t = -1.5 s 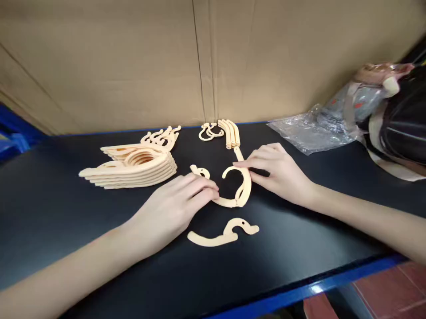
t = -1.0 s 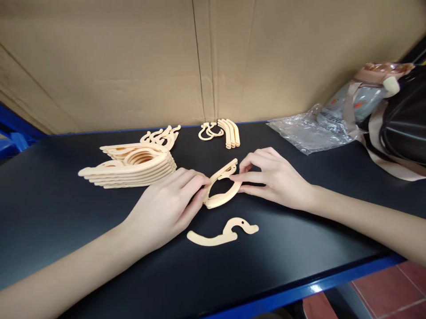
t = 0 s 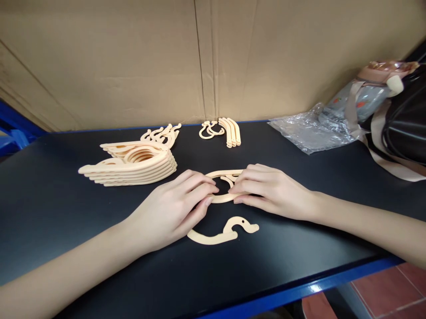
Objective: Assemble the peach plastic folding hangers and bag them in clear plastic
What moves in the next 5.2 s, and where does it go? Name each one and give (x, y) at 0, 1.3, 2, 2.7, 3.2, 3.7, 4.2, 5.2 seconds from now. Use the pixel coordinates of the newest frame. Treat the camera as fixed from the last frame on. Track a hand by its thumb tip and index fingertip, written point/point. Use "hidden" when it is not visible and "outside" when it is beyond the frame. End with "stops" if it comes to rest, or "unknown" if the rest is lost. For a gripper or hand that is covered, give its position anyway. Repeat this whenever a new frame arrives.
peach folding hanger: (223, 186) (209, 181) (213, 182) (215, 183) (216, 187) (215, 184) (214, 183) (213, 180)
swan-shaped peach hanger piece: (225, 234) (258, 226) (273, 194) (255, 184) (252, 175) (255, 185) (258, 185) (253, 182)
left hand: (208, 199)/(218, 195) (201, 186)/(195, 186) (231, 208)/(233, 188) (228, 200)/(222, 199) (229, 202)/(224, 199) (227, 198)/(227, 193) (225, 196)/(233, 190) (226, 194)/(232, 182)
right hand: (237, 200)/(233, 198) (254, 206)/(248, 210) (255, 202)/(268, 189) (255, 184)/(254, 187) (246, 182)/(262, 189) (246, 192)/(251, 192) (258, 190)/(255, 188) (247, 187)/(252, 191)

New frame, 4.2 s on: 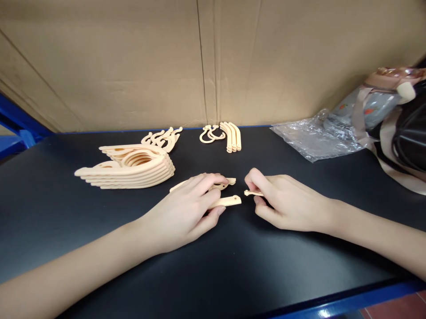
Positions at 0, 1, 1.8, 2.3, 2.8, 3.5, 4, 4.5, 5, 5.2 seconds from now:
peach folding hanger: (212, 191) (211, 187) (211, 188) (214, 191) (211, 190) (206, 210) (206, 211) (211, 204) (220, 195) (226, 193)
swan-shaped peach hanger piece: (258, 194) (252, 191) (249, 199) (249, 205) (254, 214) (224, 232) (226, 232) (235, 242) (232, 198) (238, 193)
left hand: (222, 205)/(231, 198) (224, 203)/(230, 189) (223, 203)/(229, 189) (224, 204)/(224, 202) (227, 212)/(215, 200) (208, 184)/(223, 182) (194, 186)/(221, 182) (200, 193)/(225, 174) (193, 183)/(221, 169) (199, 182)/(221, 171)
right hand: (257, 200)/(254, 197) (246, 195)/(251, 200) (245, 208)/(252, 202) (245, 212)/(256, 206) (244, 223)/(253, 211) (243, 247)/(233, 252) (237, 243)/(231, 232) (242, 281)/(224, 258) (255, 196)/(232, 201) (258, 185)/(235, 188)

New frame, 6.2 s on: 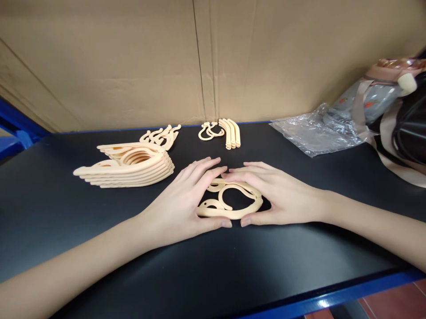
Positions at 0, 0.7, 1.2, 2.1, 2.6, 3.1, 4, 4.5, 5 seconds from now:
peach folding hanger: (230, 198) (226, 187) (230, 181) (122, 152) hidden hidden (126, 155) stops
swan-shaped peach hanger piece: (230, 184) (220, 197) (218, 192) hidden hidden hidden hidden hidden hidden
left hand: (231, 225)/(228, 171) (226, 206)/(226, 164) (215, 194)/(225, 155) (112, 157)/(127, 134) unknown
right hand: (242, 226)/(225, 182) (243, 180)/(254, 186) (250, 172)/(253, 187) (241, 182)/(242, 189) (240, 183)/(242, 191) (239, 185)/(242, 193) stops

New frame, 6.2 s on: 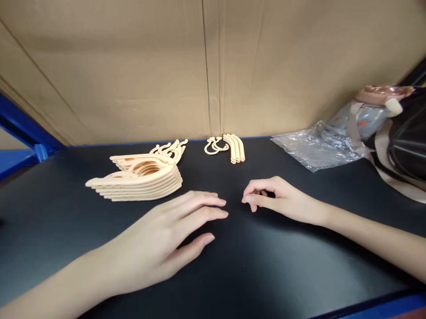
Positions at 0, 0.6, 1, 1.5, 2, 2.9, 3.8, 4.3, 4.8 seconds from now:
pair of swan-shaped peach hanger pieces: hidden hidden hidden hidden (179, 151) (182, 154) (205, 167) (198, 165) (228, 203)
left hand: (206, 230)/(226, 217) (213, 233)/(225, 205) (207, 234)/(228, 217) (207, 234)/(228, 217) (209, 233)/(228, 218) (211, 232)/(228, 218) (211, 234)/(228, 228) (210, 235)/(225, 230) (209, 222)/(227, 212)
right hand: (245, 201)/(245, 208) (220, 172)/(221, 176) (173, 148)/(169, 148) (166, 142)/(167, 146) (174, 139)/(172, 141) (180, 142)/(179, 143) (214, 162)/(219, 170) (203, 163)/(205, 165) (239, 199)/(233, 198)

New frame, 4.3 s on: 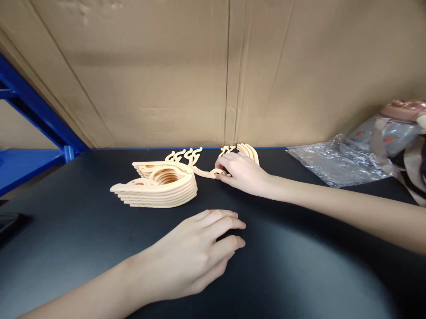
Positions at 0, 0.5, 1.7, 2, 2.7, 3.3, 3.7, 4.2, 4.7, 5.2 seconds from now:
pair of swan-shaped peach hanger pieces: (213, 174) (246, 217) (253, 228) (252, 228) (253, 228) (251, 228) (251, 228) (252, 227) (250, 228) (247, 228)
left hand: (230, 251)/(245, 247) (229, 236)/(246, 227) (231, 239)/(253, 237) (231, 242)/(253, 236) (226, 234)/(241, 228) (230, 233)/(244, 225) (230, 233)/(244, 226) (229, 234)/(244, 227) (231, 240)/(248, 236) (226, 232)/(240, 224)
right hand: (218, 172)/(220, 174) (257, 213)/(250, 211) (270, 234)/(256, 222) (268, 230)/(253, 218) (276, 215)/(259, 205) (269, 234)/(257, 220) (269, 235)/(256, 218) (270, 232)/(258, 216) (252, 167)/(252, 168) (226, 155)/(234, 157)

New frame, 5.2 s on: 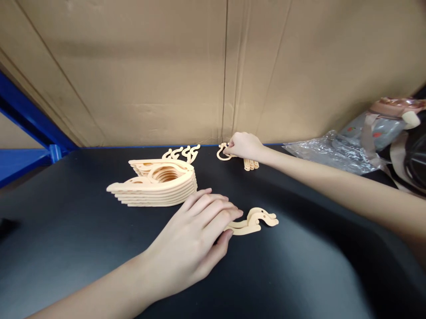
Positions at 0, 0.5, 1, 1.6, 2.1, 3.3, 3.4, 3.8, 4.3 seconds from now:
peach hanger hook: (232, 152) (249, 157) (296, 197) (304, 213) stops
pair of curved peach hanger arms: (254, 162) (254, 162) (254, 162) (254, 162) (259, 154) (272, 155) (276, 156) (267, 162) (251, 191)
right hand: (225, 152)/(232, 154) (247, 165)/(260, 170) (287, 202)/(308, 212) (265, 152)/(259, 153) (262, 150)/(258, 152) (270, 158)/(273, 150) (275, 158)/(276, 149) (278, 168)/(278, 159) (260, 195)/(261, 191)

